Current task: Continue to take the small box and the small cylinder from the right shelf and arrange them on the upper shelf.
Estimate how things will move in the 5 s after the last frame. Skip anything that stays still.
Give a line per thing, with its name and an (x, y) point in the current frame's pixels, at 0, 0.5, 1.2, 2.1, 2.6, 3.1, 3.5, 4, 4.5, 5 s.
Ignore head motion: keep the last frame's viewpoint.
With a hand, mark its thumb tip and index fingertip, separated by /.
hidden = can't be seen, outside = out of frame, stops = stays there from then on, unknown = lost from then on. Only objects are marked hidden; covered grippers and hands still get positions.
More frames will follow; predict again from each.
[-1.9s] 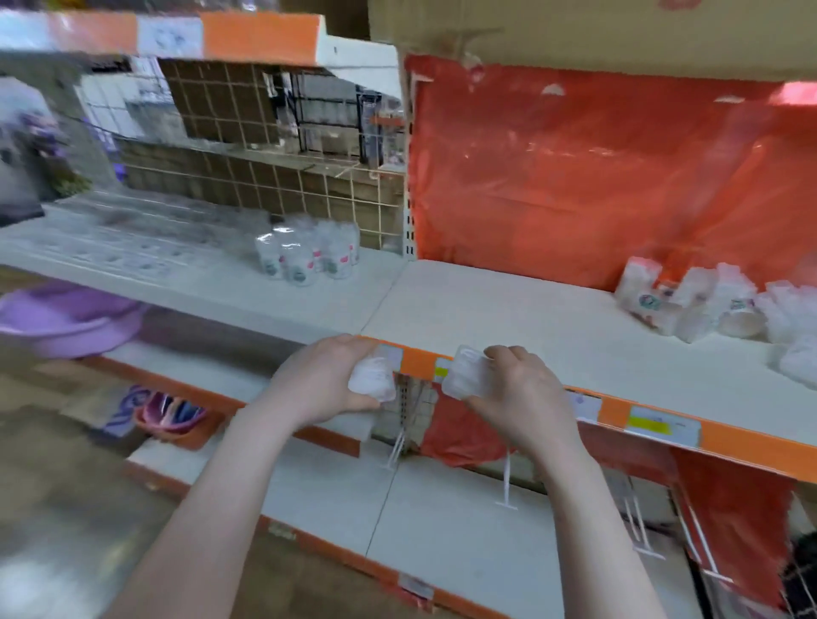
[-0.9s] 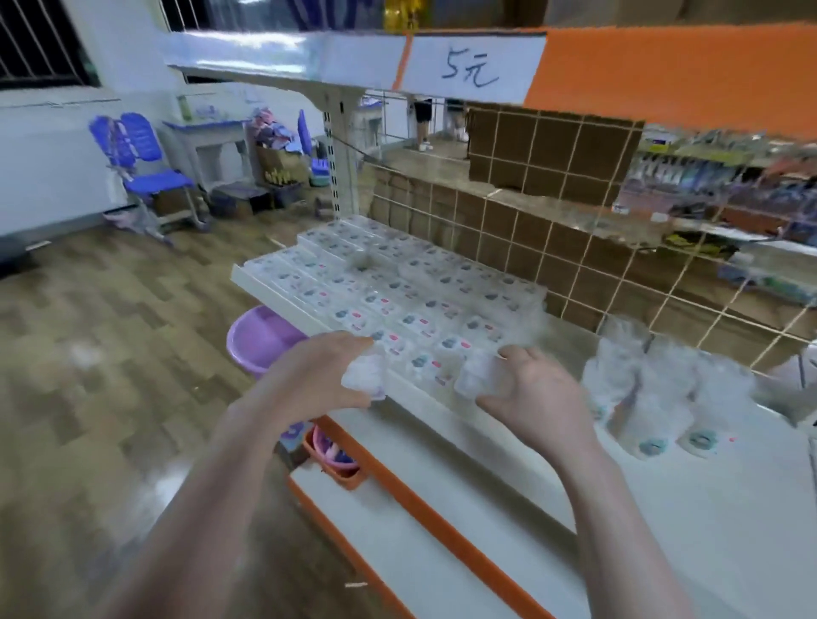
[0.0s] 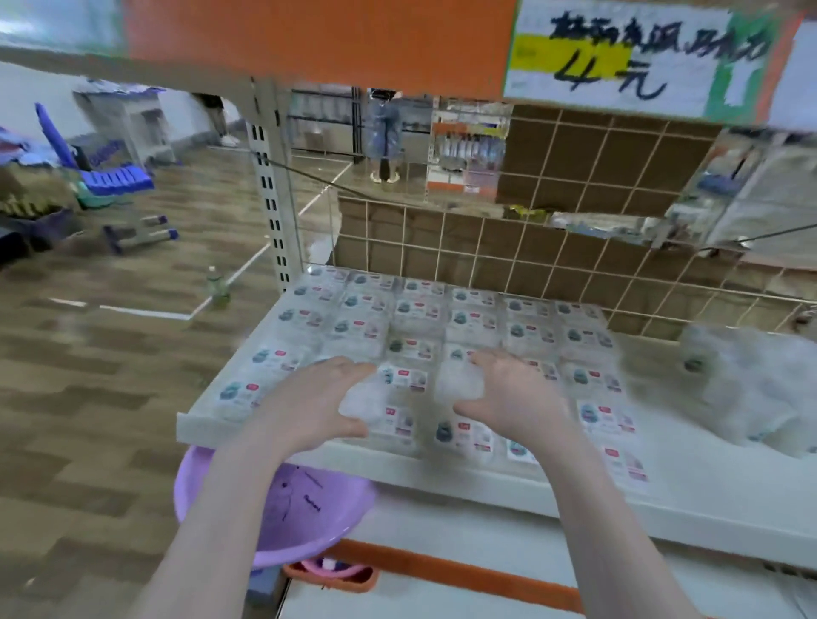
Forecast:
small clear plastic box: (364, 400) (350, 389) (342, 383) (344, 383) (348, 383) (385, 390) (461, 396) (496, 410) (488, 394) (487, 378)
small clear plastic box: (462, 384) (446, 382) (413, 346) (429, 362) (416, 337) stops
left hand: (373, 420)/(379, 353) (361, 412)/(370, 350) (354, 403)/(360, 346) (353, 405)/(360, 346) (358, 403)/(368, 344) (393, 410)/(403, 348) (467, 415)/(474, 357) (503, 435)/(505, 369) (510, 386)/(514, 370) (511, 396)/(507, 344)
right hand: (454, 395)/(469, 358) (439, 402)/(454, 361) (405, 355)/(422, 308) (438, 378)/(444, 337) (426, 348)/(426, 324) (471, 362)/(472, 343) (558, 417)/(562, 394) (573, 426)/(583, 414) (577, 420)/(583, 416) (576, 416)/(581, 417)

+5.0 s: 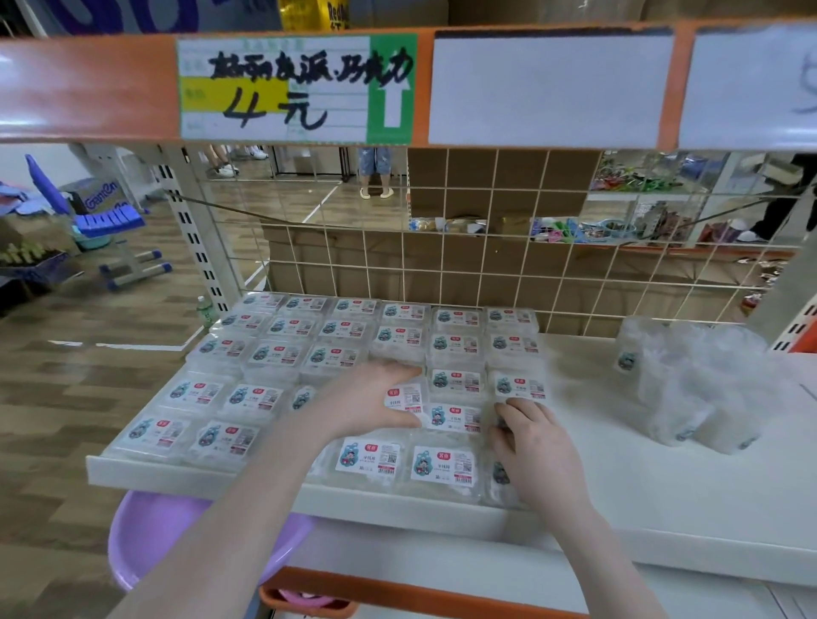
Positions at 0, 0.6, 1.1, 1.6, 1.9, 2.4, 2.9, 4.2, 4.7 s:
small clear plastic box: (397, 398) (400, 380) (401, 373) (390, 370) (377, 367) hidden hidden hidden hidden
left hand: (421, 415)/(423, 361) (411, 397)/(423, 365) (411, 380)/(422, 358) (415, 387)/(419, 372) (481, 442)/(489, 392) outside outside outside outside
right hand: (494, 430)/(499, 431) (493, 437)/(500, 435) (493, 440)/(499, 440) (524, 445)/(540, 425) (624, 564)/(668, 547) outside outside outside outside

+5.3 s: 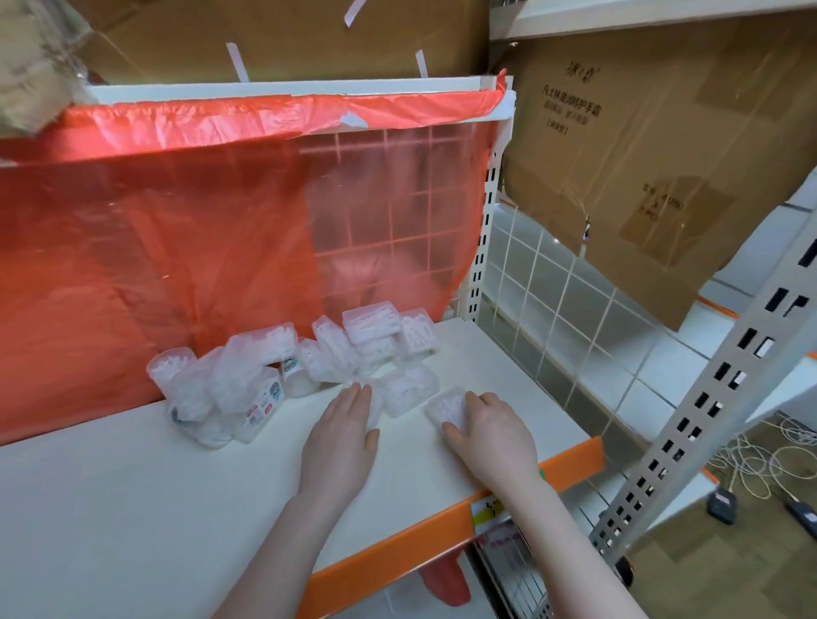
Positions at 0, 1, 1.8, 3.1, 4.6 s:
small clear plastic box: (365, 402) (347, 425) (140, 520) hidden outside
small clear plastic box: (449, 411) (446, 413) (258, 506) hidden hidden
left hand: (372, 417)/(365, 371) (359, 438)/(331, 410) (102, 586)/(58, 526) unknown
right hand: (447, 415)/(467, 412) (454, 429)/(465, 413) (240, 528)/(280, 487) unknown

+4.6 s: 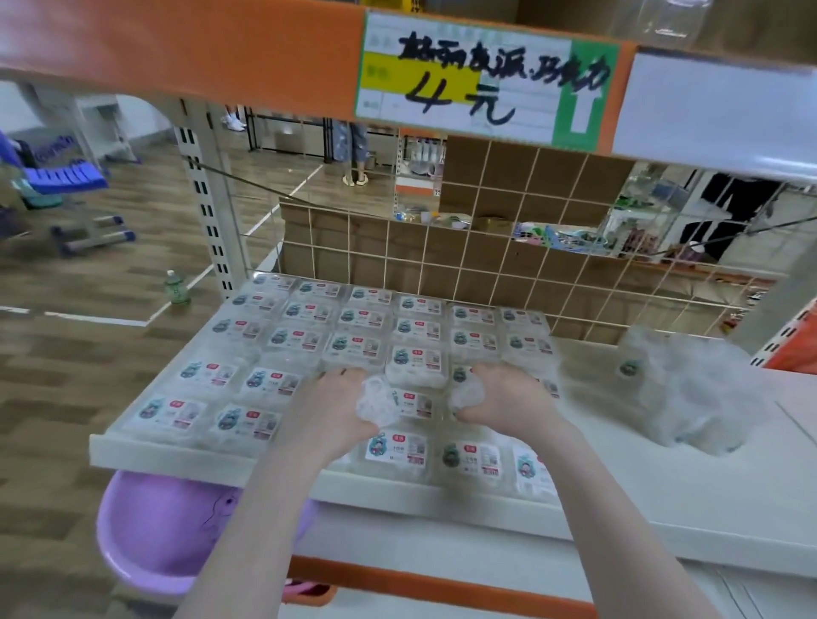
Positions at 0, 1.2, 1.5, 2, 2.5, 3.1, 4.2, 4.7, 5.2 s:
small clear plastic box: (375, 401) (382, 408) (384, 407) (385, 405) (396, 406) (507, 439) (554, 434) (552, 412) (551, 426)
small clear plastic box: (467, 393) (509, 406) (496, 389) (480, 371) stops
left hand: (380, 417)/(373, 365) (388, 428)/(375, 372) (387, 428)/(377, 372) (387, 422)/(378, 371) (398, 423)/(392, 367) (513, 460)/(498, 401) (575, 416)/(573, 396) (565, 417)/(560, 371) (536, 451)/(575, 394)
right hand: (464, 408)/(475, 387) (516, 436)/(521, 381) (509, 408)/(502, 367) (493, 387)/(481, 354) (511, 392)/(513, 366) (644, 486)/(639, 457) (655, 483)/(642, 462) (654, 488)/(648, 470) (653, 489)/(646, 468)

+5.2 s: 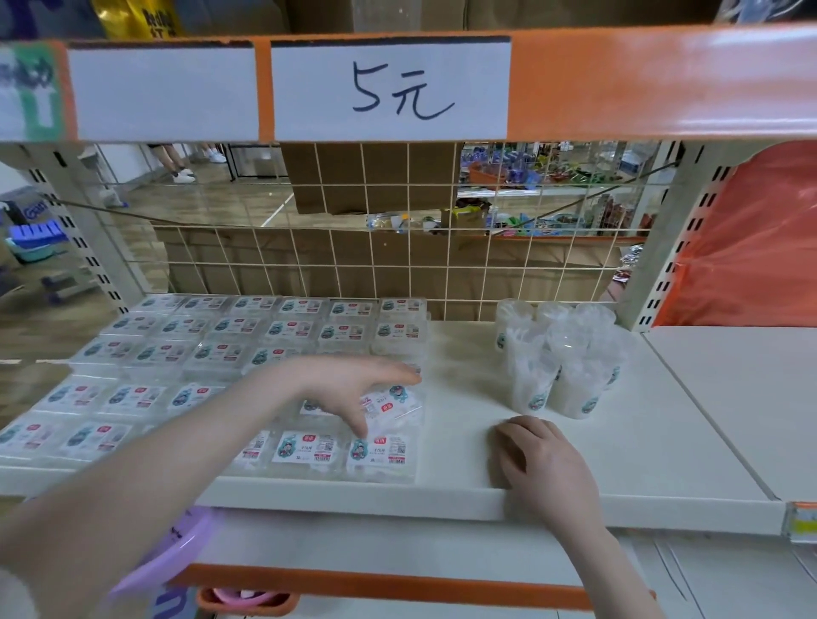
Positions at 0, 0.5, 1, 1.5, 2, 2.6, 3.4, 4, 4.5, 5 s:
small clear plastic box: (389, 406) (398, 410) (398, 422) (401, 379) (399, 367) (398, 357) hidden hidden hidden hidden
left hand: (369, 432)/(420, 373) (422, 437)/(395, 384) (386, 442)/(435, 391) (417, 399)/(412, 353) (418, 378)/(407, 343) (417, 369)/(416, 336) outside outside outside outside
right hand: (505, 457)/(500, 437) (505, 457)/(501, 442) (505, 460)/(501, 441) (506, 459)/(500, 441) (510, 466)/(503, 448) (565, 496)/(582, 481) outside outside outside outside

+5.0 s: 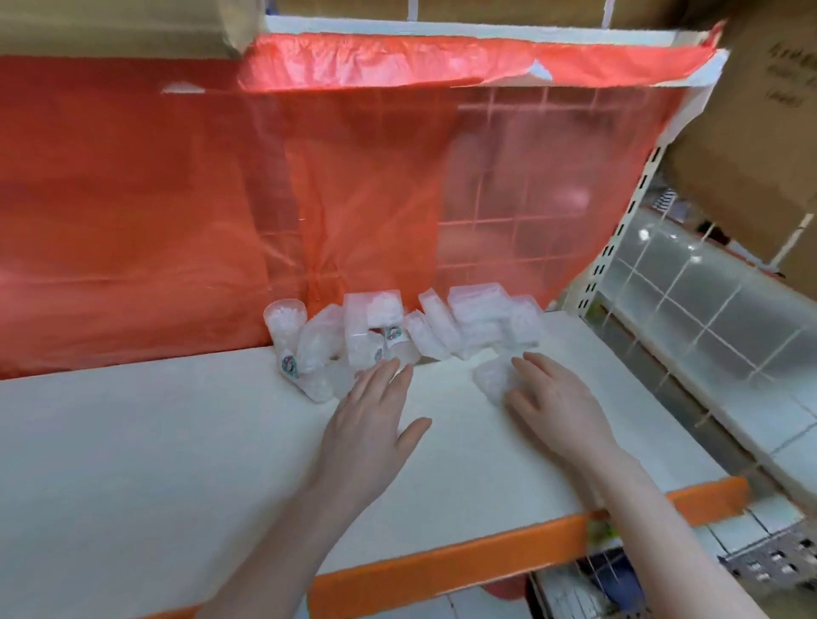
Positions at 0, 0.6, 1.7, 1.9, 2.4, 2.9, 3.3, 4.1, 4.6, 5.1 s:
small clear plastic box: (479, 303) (479, 303) (489, 303) (492, 307) (373, 392) outside outside outside hidden hidden
small clear plastic box: (499, 379) (506, 379) (575, 384) (569, 380) (485, 407) outside outside outside outside outside
left hand: (428, 411)/(409, 356) (455, 396)/(431, 345) (503, 319)/(486, 301) (508, 323)/(490, 292) (393, 421)/(368, 345) outside unknown
right hand: (512, 392)/(516, 361) (508, 392)/(506, 352) (585, 396)/(594, 384) (581, 393)/(586, 378) (489, 425)/(492, 381) outside outside outside outside outside

